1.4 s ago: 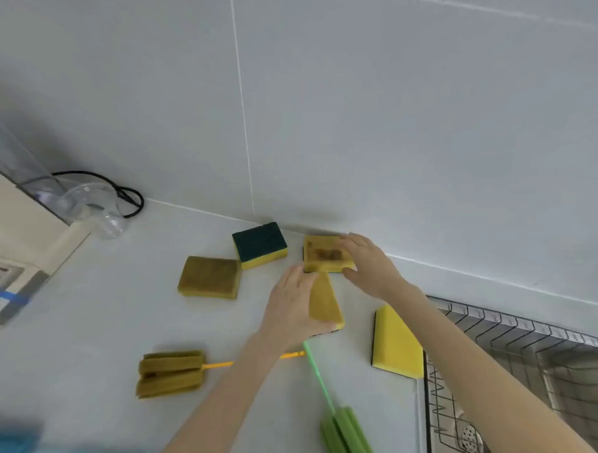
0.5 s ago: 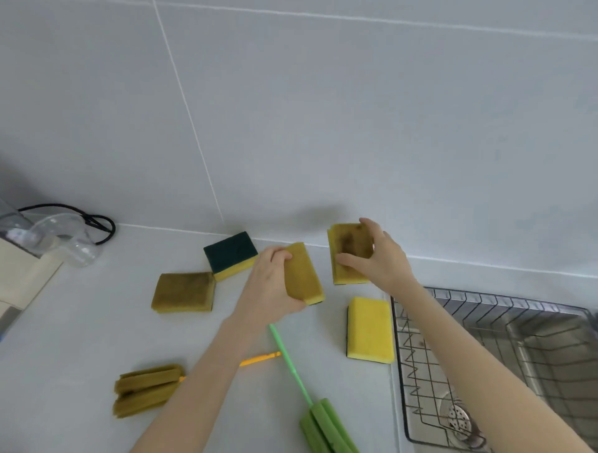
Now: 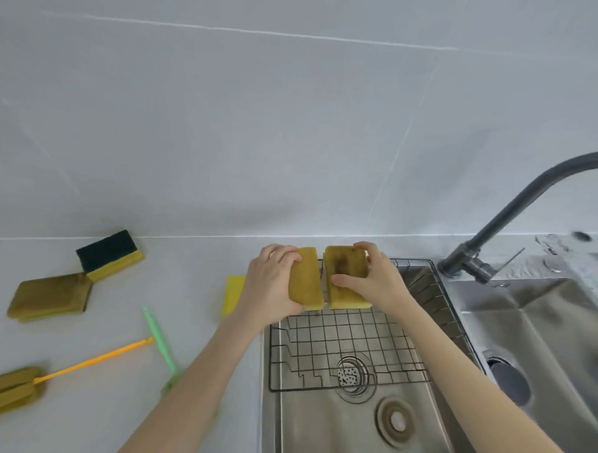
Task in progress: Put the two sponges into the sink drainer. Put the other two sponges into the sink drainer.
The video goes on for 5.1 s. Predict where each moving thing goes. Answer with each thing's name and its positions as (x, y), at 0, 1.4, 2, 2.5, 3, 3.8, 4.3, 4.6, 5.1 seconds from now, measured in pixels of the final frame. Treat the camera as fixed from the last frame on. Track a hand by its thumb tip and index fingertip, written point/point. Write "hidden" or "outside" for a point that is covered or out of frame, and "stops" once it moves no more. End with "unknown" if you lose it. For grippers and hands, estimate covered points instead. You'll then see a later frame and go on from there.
dull yellow sponge: (305, 278) (317, 301) (309, 307) stops
yellow sponge with dark stain: (347, 276) (340, 299) (341, 308) stops
dirty brown sponge: (50, 296) (50, 296) (50, 296) (50, 296) (66, 291) (80, 293) (78, 293) (79, 293) (94, 282)
yellow sponge with dark green pad: (109, 255) (109, 255) (109, 255) (109, 255) (102, 253) (134, 273) (132, 281) (128, 284) (123, 267)
left hand: (307, 307)/(302, 255) (313, 318)/(317, 276) (256, 316)/(241, 277) (62, 305)/(43, 278) (73, 291)/(29, 280) (81, 306)/(60, 274) (76, 312)/(61, 274) (76, 315)/(64, 275) (93, 306)/(89, 263)
right hand: (332, 277)/(352, 243) (329, 299)/(351, 273) (261, 296)/(268, 264) (112, 280)/(112, 261) (107, 262)/(91, 244) (146, 261)/(145, 263) (134, 258)/(138, 240) (129, 311)/(119, 264) (131, 292)/(120, 255)

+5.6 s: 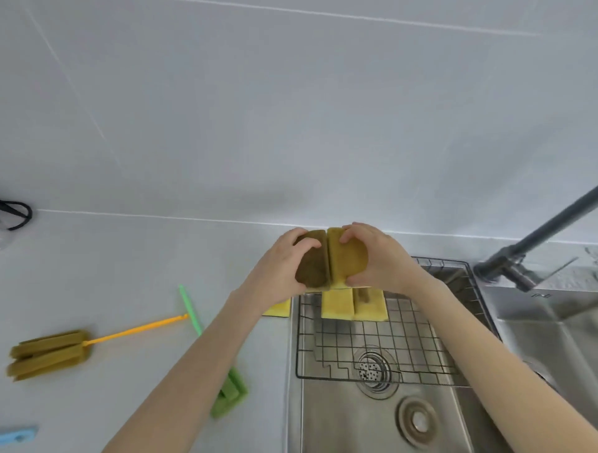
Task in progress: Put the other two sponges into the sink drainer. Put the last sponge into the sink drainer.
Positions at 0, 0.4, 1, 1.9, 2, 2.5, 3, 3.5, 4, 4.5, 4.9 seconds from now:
dirty brown sponge: (313, 259) (350, 279) (344, 286) (338, 285) stops
yellow sponge with dark green pad: (347, 256) (382, 278) (369, 288) stops
bright yellow sponge: (278, 308) (278, 308) (278, 308) (278, 308) (278, 308) (271, 288) (324, 260) (428, 290) (402, 299) stops
left hand: (311, 285)/(320, 244) (348, 301)/(356, 262) (342, 303)/(350, 270) (280, 280)/(277, 250) (259, 298)/(250, 266) (259, 327)/(252, 299) (262, 323)/(249, 315) (317, 322)/(305, 280) (307, 323)/(304, 278) (307, 324)/(304, 279) (314, 308)/(304, 277)
right hand: (346, 283)/(340, 243) (383, 301)/(378, 266) (367, 310)/(363, 276) (298, 284)/(297, 256) (279, 299)/(281, 264) (268, 314)/(270, 266) (319, 273)/(334, 243) (424, 306)/(435, 271) (402, 322)/(398, 284) (401, 320)/(399, 284) (380, 307)/(389, 270)

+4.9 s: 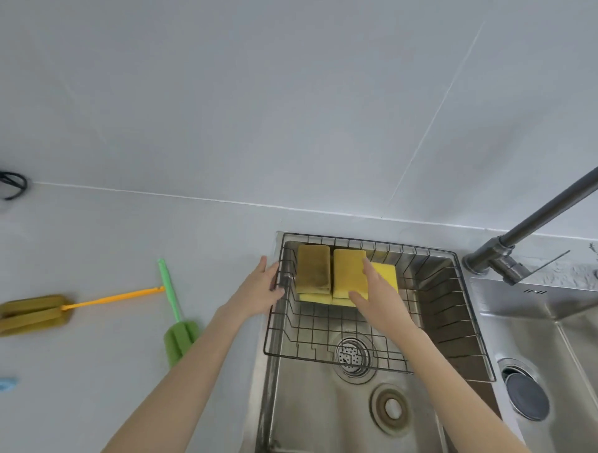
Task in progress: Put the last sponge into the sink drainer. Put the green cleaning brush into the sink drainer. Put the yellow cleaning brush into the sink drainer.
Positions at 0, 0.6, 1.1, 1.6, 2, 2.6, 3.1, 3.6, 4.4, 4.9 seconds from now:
green sponge brush: (178, 321) (173, 323) (185, 322) (342, 295) (395, 311) (390, 323) (390, 316) stops
yellow sponge brush with orange handle: (67, 307) (67, 307) (67, 307) (67, 307) (67, 307) (67, 307) (67, 307) (67, 307) (85, 307) (191, 261)
left hand: (283, 288)/(278, 257) (144, 289)/(168, 277) (157, 296)/(169, 295) (267, 294)/(277, 286) (339, 308)/(347, 301) (343, 318)/(348, 315) (341, 308)/(345, 302) (221, 321)/(217, 288) (21, 315)/(38, 295) (146, 265)/(157, 245)
right hand: (350, 291)/(364, 254) (154, 360)/(189, 328) (176, 353)/(196, 322) (371, 316)/(356, 285) (427, 324)/(415, 301) (423, 333)/(411, 309) (401, 319)/(403, 280) (247, 314)/(251, 283) (145, 291)/(139, 295) (260, 281)/(250, 277)

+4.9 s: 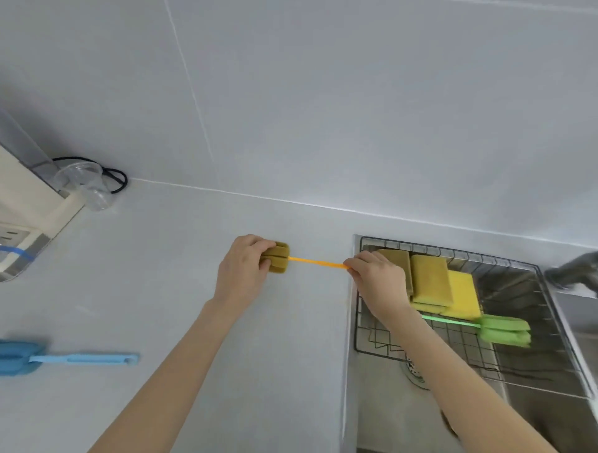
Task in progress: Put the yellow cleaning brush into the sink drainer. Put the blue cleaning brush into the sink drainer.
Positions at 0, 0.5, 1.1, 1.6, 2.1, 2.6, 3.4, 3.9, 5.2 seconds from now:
yellow sponge brush with orange handle: (291, 259) (423, 299) (408, 336) (407, 339) (419, 338) stops
blue sponge brush: (37, 359) (37, 359) (37, 359) (37, 359) (37, 359) (37, 359) (72, 353) (207, 302) (509, 295)
left hand: (265, 260)/(272, 242) (422, 299)/(426, 281) (410, 328)/(409, 315) (406, 335)/(405, 323) (395, 322)/(396, 287) (176, 347)/(170, 324) outside/(4, 345) (152, 316)/(162, 292) (466, 326)/(467, 316)
right hand: (357, 282)/(351, 277) (503, 338)/(498, 327) (473, 343)/(462, 340) (470, 345)/(455, 340) (416, 311)/(412, 291) (231, 341)/(227, 316) (103, 354)/(105, 348) (249, 302)/(244, 299) (482, 324)/(481, 321)

